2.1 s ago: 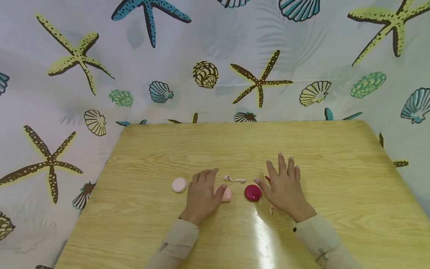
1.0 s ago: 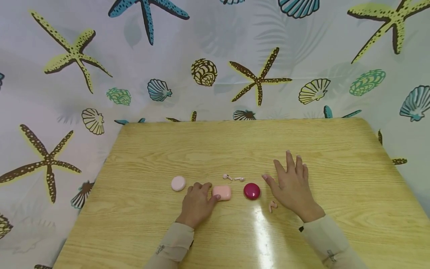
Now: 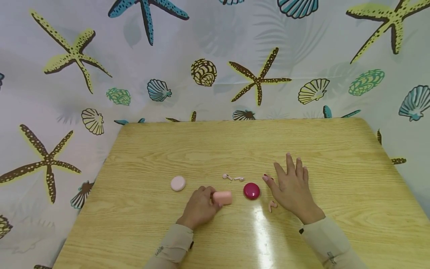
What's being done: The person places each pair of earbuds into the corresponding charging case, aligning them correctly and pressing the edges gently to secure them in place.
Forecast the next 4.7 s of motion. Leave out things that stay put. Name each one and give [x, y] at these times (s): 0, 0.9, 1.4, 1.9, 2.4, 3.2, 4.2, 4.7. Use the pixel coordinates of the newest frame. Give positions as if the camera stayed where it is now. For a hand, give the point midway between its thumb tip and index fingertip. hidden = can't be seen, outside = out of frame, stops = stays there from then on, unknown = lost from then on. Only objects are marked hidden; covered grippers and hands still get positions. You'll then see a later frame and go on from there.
peach rectangular charging case: [222, 197] [238, 195] [240, 196] [241, 198] [242, 198] [244, 193] stops
left hand: [219, 196] [234, 195] [237, 195] [237, 197] [238, 197] stops
right hand: [268, 169] [240, 190] [242, 192] [242, 194] [244, 191] [252, 179] [270, 193] [271, 200]

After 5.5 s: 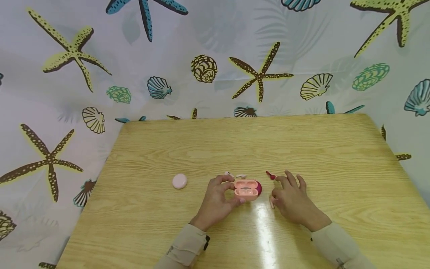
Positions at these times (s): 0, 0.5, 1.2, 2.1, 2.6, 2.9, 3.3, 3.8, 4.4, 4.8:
peach earbud: [271, 202] [271, 198] [268, 180] [247, 185] [245, 187] [243, 189] stops
right hand: [271, 198] [271, 193] [268, 178] [247, 185] [244, 187] [243, 188] [242, 189] [242, 190] [253, 182] [270, 180]

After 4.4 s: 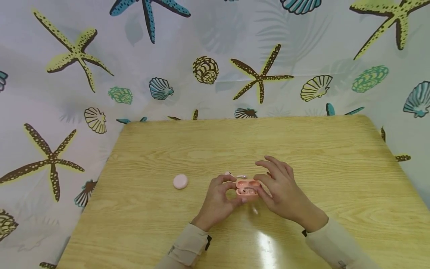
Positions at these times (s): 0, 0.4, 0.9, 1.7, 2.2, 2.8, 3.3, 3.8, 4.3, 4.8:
peach earbud: [300, 200] [300, 200] [300, 200] [300, 200] [301, 199] [299, 202] [297, 203] [296, 203] [284, 186] [264, 185]
right hand: [254, 182] [271, 180] [292, 184] [302, 198] [297, 199] [296, 201] [293, 204] [292, 204] [281, 188] [263, 186]

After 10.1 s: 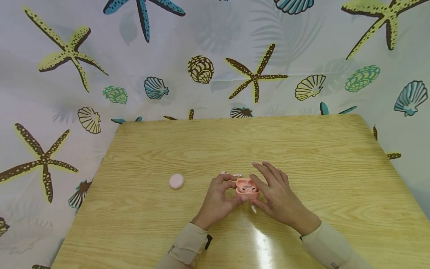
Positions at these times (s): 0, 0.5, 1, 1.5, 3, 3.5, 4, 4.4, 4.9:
peach rectangular charging case: [247, 189] [248, 189] [248, 188] [247, 188] [248, 192] [248, 197] [250, 203] [250, 209] [250, 211]
left hand: [243, 192] [243, 192] [243, 190] [243, 188] [245, 188] [245, 194] [247, 200] [246, 207] [246, 208]
right hand: [250, 187] [251, 187] [250, 186] [250, 188] [251, 189] [252, 195] [252, 201] [252, 208] [253, 211]

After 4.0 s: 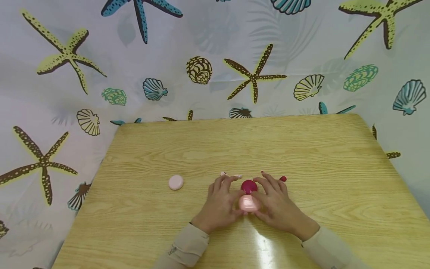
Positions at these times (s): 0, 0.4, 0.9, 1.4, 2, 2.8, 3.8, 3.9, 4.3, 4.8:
peach rectangular charging case: [249, 203] [250, 210] stops
pale pink round charging case: [175, 182] [175, 182] [175, 182] [175, 182] [175, 182] [177, 181] [186, 183] [189, 183] [220, 190] [243, 198]
left hand: [246, 201] [245, 207] [246, 209] [246, 208] [228, 181] [183, 173] [191, 182] [194, 182] [223, 189] [243, 196]
right hand: [252, 202] [252, 208] [252, 211] [252, 211] [250, 203] [252, 203] [252, 201] [252, 201] [248, 192] [244, 192]

